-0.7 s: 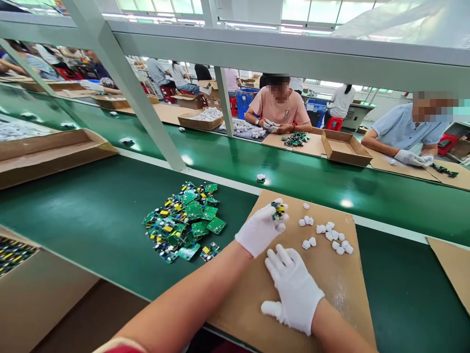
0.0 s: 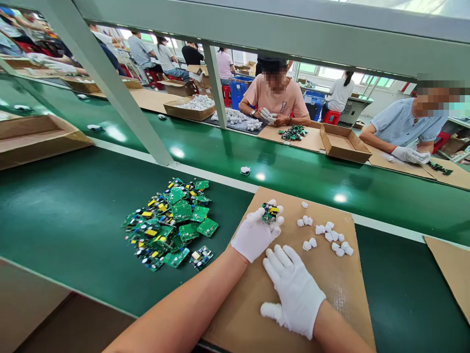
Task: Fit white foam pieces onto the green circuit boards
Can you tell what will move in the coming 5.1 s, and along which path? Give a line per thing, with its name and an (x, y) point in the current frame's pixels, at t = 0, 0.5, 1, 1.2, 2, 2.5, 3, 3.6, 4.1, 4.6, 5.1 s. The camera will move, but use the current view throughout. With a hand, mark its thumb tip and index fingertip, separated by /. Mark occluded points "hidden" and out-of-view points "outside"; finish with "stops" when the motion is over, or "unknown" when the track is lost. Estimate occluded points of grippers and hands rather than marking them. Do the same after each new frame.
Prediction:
green circuit board: (270, 213) (283, 222) (296, 237) (297, 239) (292, 233) (296, 236) (294, 237) (296, 241) (303, 240) stops
white foam piece: hidden hidden (307, 258) (306, 254) (301, 242) (303, 242) (300, 242) (300, 245) (301, 248) (301, 250) (306, 251)
left hand: (264, 209)/(273, 201) (279, 218)/(287, 211) (291, 234)/(299, 220) (293, 231)/(299, 233) (300, 243)/(292, 224) (303, 242)/(303, 230) (305, 244)/(306, 241) (307, 245)/(306, 250) (305, 241)/(307, 249) (307, 245)/(309, 250) (306, 248)/(312, 247)
right hand: (267, 302)/(267, 256) (289, 254)/(285, 237) (296, 258)/(289, 258) (314, 247)/(304, 247) (306, 250)/(300, 241) (309, 249)/(305, 240) (304, 245)/(298, 235) (299, 252)/(295, 237) (302, 247)/(299, 230) (298, 252)/(299, 229) (310, 242)/(296, 240)

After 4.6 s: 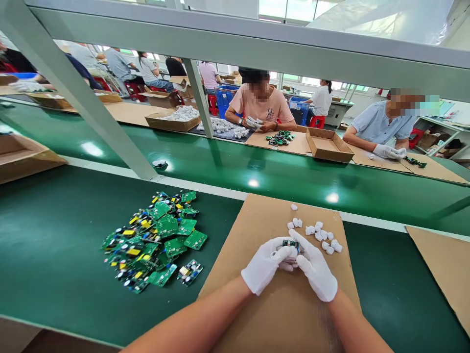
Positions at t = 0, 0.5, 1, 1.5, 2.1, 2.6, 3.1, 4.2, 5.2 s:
green circuit board: (291, 245) (293, 246) (290, 254) (291, 247) (287, 247) (291, 245) (288, 246) (259, 186) (238, 180)
white foam piece: (291, 253) (295, 253) (293, 253) (290, 254) (289, 253) (292, 251) (290, 253) (260, 184) (238, 178)
left hand: (295, 247)/(298, 251) (294, 250)/(301, 248) (291, 250)/(293, 251) (295, 250)/(302, 247) (299, 253)/(304, 249) (295, 247)/(303, 248) (298, 250)/(303, 254) (291, 193)/(287, 182) (329, 302)/(311, 304)
right hand: (289, 255)/(289, 232) (298, 244)/(286, 243) (291, 249)/(285, 238) (293, 248)/(287, 239) (292, 247)/(281, 241) (289, 252)/(284, 243) (300, 242)/(283, 247) (312, 234)/(300, 225) (300, 268)/(297, 235)

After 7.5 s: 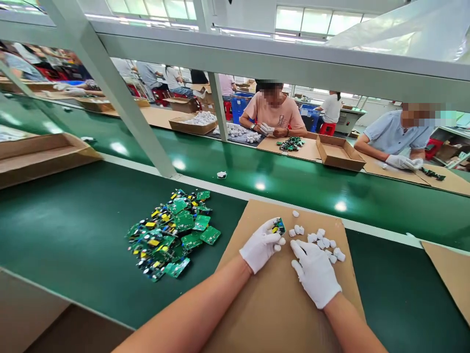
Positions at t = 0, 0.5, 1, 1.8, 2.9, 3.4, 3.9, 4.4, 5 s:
green circuit board: (278, 227) (286, 223) (294, 232) (294, 239) (296, 241) (298, 241) (296, 242) (301, 244) (302, 255)
white foam piece: hidden (300, 251) (315, 246) (303, 246) (300, 248) (302, 251) (299, 247) (303, 251) hidden
left hand: (283, 236)/(281, 221) (292, 234)/(289, 217) (298, 246)/(297, 227) (304, 254)/(302, 237) (310, 253)/(305, 255) (301, 244)/(306, 251) (306, 250)/(306, 254) (299, 241)/(307, 247) (302, 253)/(309, 253)
right hand: (299, 258)/(292, 241) (302, 256)/(296, 250) (324, 241)/(315, 242) (311, 251)/(306, 244) (301, 255)/(295, 245) (299, 253)/(301, 234) (302, 257)/(293, 245) (306, 248)/(300, 233) (302, 252)/(298, 236)

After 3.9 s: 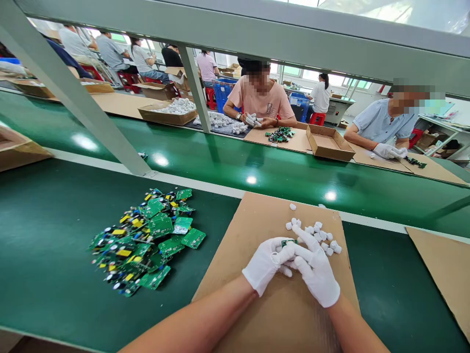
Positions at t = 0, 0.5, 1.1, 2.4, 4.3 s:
green circuit board: (288, 244) (293, 246) (295, 257) (300, 246) (276, 187)
white foam piece: (292, 246) (296, 250) hidden (301, 252) (277, 184)
left hand: (299, 249)/(299, 251) (291, 240)/(300, 245) (295, 252)/(302, 251) (305, 252)/(309, 255) (281, 183)/(274, 178)
right hand: (294, 257)/(285, 244) (298, 246)/(293, 230) (295, 250)/(290, 233) (297, 249)/(286, 248) (309, 241)/(304, 240)

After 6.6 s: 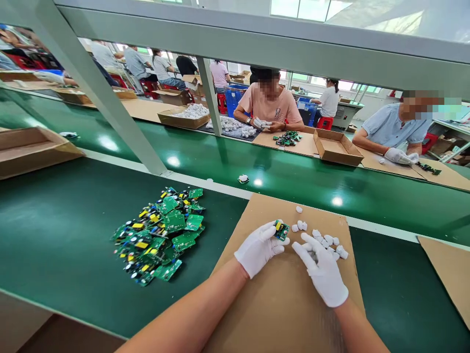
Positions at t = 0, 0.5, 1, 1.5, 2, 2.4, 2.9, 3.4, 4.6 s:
green circuit board: (280, 230) (293, 245) (292, 241) (292, 247) (291, 244) (292, 247) (298, 246) (290, 248) (295, 255)
white foam piece: (306, 247) (306, 250) (301, 248) (299, 248) (296, 247) (297, 252) (299, 253) (295, 250) hidden
left hand: (279, 227)/(283, 222) (300, 254)/(299, 243) (295, 245)/(297, 240) (299, 254)/(302, 242) (302, 251)/(302, 249) (304, 251)/(300, 257) (299, 250)/(304, 257) (305, 258)/(299, 260) (298, 254)/(301, 254)
right hand: (301, 250)/(298, 239) (315, 246)/(304, 243) (308, 254)/(308, 244) (304, 253)/(299, 246) (301, 252)/(295, 247) (297, 261)/(296, 243) (299, 256)/(301, 235) (294, 263)/(288, 246) (299, 253)/(297, 234)

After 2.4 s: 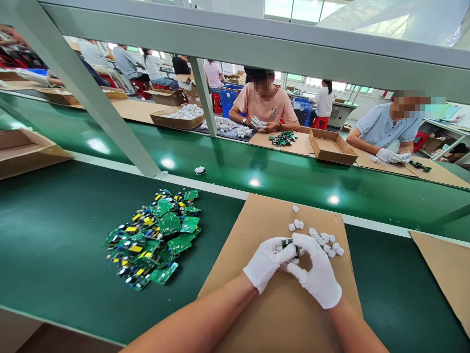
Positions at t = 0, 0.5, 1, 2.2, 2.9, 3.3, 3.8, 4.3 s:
left hand: (300, 249)/(297, 255) (295, 248)/(300, 255) (301, 255)/(295, 258) (294, 252)/(297, 252) (301, 255)/(304, 259) stops
right hand: (293, 259)/(292, 241) (295, 254)/(297, 233) (290, 261)/(285, 245) (296, 251)/(293, 233) (295, 251)/(288, 241) (294, 250)/(287, 241) (291, 255)/(289, 239) (303, 246)/(288, 239)

